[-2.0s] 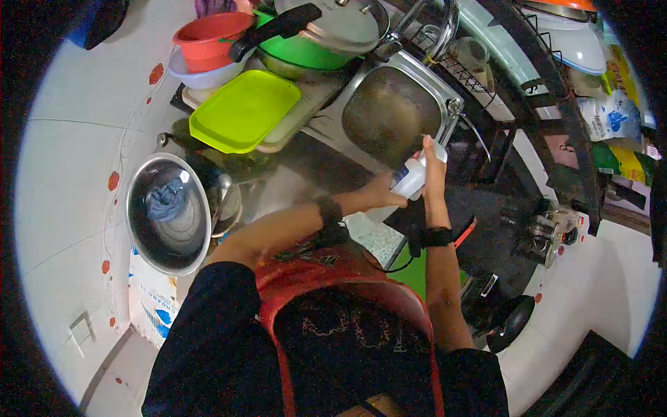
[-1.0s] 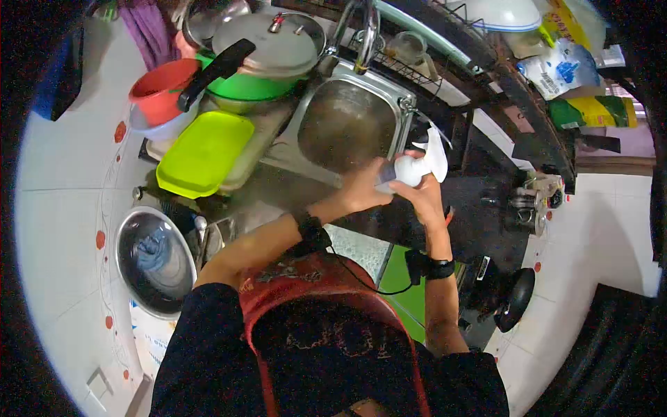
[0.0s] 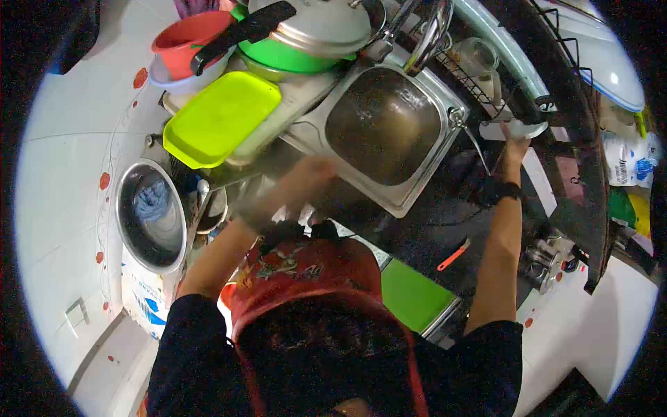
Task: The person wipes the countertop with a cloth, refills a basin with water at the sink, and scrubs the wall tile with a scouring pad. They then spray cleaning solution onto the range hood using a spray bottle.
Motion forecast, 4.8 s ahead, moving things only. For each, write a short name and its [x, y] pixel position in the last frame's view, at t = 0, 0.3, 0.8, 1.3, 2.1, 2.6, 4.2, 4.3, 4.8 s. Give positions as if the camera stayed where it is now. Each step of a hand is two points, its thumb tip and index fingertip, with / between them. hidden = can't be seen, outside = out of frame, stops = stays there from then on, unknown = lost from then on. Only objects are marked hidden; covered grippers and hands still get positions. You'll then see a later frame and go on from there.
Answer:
steel wool scouring pad: hidden hidden hidden [382, 137] [412, 150] hidden outside [516, 404] outside
left hand: [336, 171]/[335, 167] [346, 160]/[347, 160] [322, 168]/[325, 168] [358, 158]/[362, 153] [405, 160]/[407, 145] [367, 147]/[378, 128] [464, 358]/[464, 349] [465, 352]/[463, 345] [475, 343]/[473, 335]
right hand: [504, 125]/[518, 125] [415, 146]/[413, 134] [373, 140]/[372, 130] [394, 140]/[395, 132] [423, 148]/[423, 150] [392, 149]/[392, 151] outside [516, 398]/[519, 404] outside

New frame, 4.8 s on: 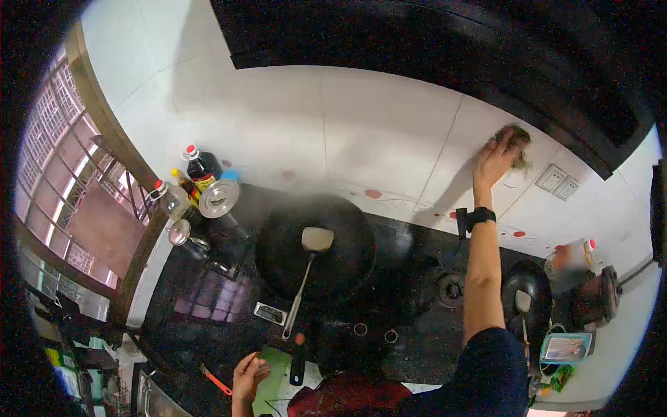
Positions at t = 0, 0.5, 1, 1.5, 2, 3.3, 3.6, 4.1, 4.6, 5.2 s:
steel wool scouring pad: [512, 146] [356, 123] [394, 101] [385, 111] [369, 144] [308, 148] [372, 202] [329, 169] [519, 152] [559, 160]
left hand: [257, 359]/[258, 353] [257, 357]/[260, 353] [269, 357]/[272, 352] [255, 331]/[252, 316] [413, 269]/[396, 247] [379, 240]/[377, 236] [375, 248]/[377, 242] [369, 246]/[373, 239] [470, 232]/[465, 220] [474, 240]/[469, 226]
right hand: [483, 134]/[498, 121] [359, 141]/[347, 126] [388, 134]/[380, 118] [384, 142]/[371, 131] [371, 168]/[358, 154] [318, 165]/[309, 159] [375, 205]/[360, 204] [339, 178]/[330, 176] [508, 163]/[509, 146] [551, 152]/[564, 146]

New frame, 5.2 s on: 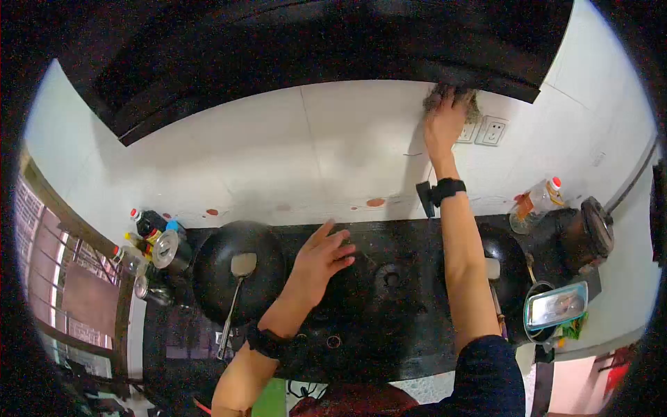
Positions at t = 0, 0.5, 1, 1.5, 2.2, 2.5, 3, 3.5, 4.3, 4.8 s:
steel wool scouring pad: [450, 101] [364, 104] [369, 139] [365, 182] [358, 205] [336, 136] [313, 160] [443, 166] [426, 150] [458, 167]
left hand: [334, 235]/[336, 220] [377, 194]/[366, 152] [366, 172]/[347, 143] [352, 235]/[331, 213] [346, 241]/[326, 229] [337, 252]/[319, 239] [331, 252]/[313, 240] [378, 191]/[383, 164] [382, 188]/[367, 140] [366, 177]/[366, 143]
right hand: [434, 97]/[450, 83] [361, 113]/[367, 91] [375, 148]/[371, 133] [367, 190]/[355, 177] [362, 209]/[345, 202] [341, 159]/[327, 147] [320, 174]/[311, 168] [427, 165]/[439, 149] [411, 150]/[426, 135] [448, 156]/[465, 153]

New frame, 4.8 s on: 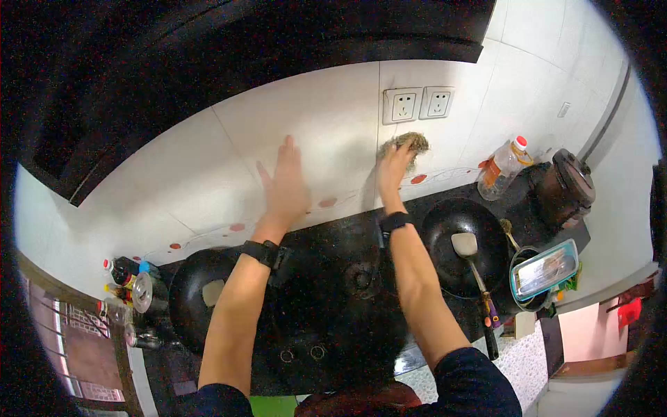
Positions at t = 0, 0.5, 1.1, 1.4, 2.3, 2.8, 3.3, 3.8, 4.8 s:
steel wool scouring pad: [406, 148] [440, 150] [415, 174] [366, 156] [314, 203] [339, 202] [332, 208] [330, 208] [353, 186]
left hand: [303, 183]/[295, 147] [312, 184]/[308, 151] [330, 218]/[330, 196] [326, 215]/[323, 190] [317, 219]/[304, 204] [314, 235]/[308, 226] [308, 237]/[302, 229] [309, 227]/[305, 220] [320, 208]/[316, 199]
right hand: [393, 138]/[411, 132] [430, 142]/[440, 139] [405, 174]/[411, 172] [353, 154]/[372, 142] [317, 204]/[322, 195] [338, 207]/[337, 199] [331, 208]/[327, 201] [326, 202]/[326, 197] [355, 184]/[360, 178]

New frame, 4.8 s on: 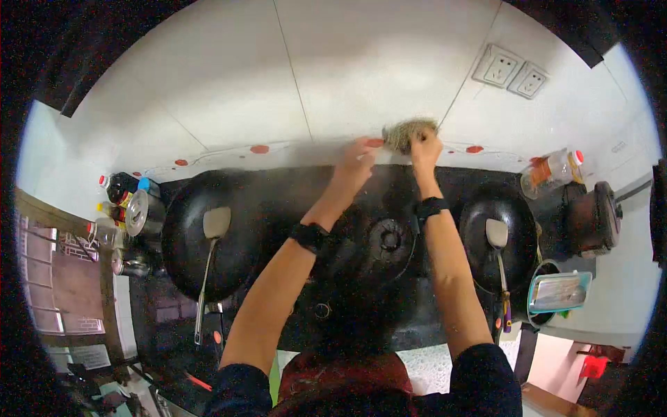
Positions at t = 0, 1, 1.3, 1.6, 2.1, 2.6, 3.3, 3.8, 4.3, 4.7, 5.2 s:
steel wool scouring pad: [409, 134] [349, 95] [359, 113] [382, 131] [316, 139] [399, 143] [407, 154] [311, 165] [409, 163] [375, 160] [334, 170]
left hand: [373, 149]/[368, 137] [344, 168]/[338, 158] [329, 185]/[323, 172] [332, 185]/[327, 170] [325, 207]/[319, 196] [321, 218]/[315, 208] [322, 232]/[317, 221] [321, 247]/[319, 239] [333, 248]/[332, 240] [318, 268]/[320, 260] [312, 300]/[314, 291]
right hand: [412, 133]/[419, 128] [350, 96]/[350, 88] [356, 99]/[351, 89] [374, 134]/[370, 129] [313, 143]/[315, 143] [386, 142]/[386, 136] [398, 150]/[400, 146] [313, 171]/[316, 170] [411, 165]/[412, 163] [350, 170]/[353, 165] [327, 193]/[329, 187]

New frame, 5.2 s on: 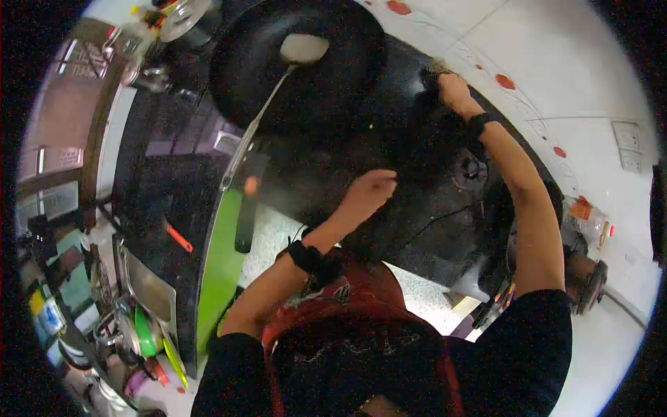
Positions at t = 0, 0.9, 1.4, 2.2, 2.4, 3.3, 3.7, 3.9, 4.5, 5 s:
white spray bottle: hidden [96, 336] [87, 285] [92, 264] [91, 292] hidden hidden hidden hidden hidden
steel wool scouring pad: [437, 73] [429, 130] stops
left hand: [392, 186]/[393, 176] [193, 317]/[194, 302] [88, 257]/[90, 255] [95, 241]/[92, 240] [92, 265]/[92, 263] unknown
right hand: [438, 89]/[441, 86] [419, 147]/[426, 127] [431, 229]/[442, 216] [302, 295]/[310, 292] [210, 292]/[215, 286] unknown

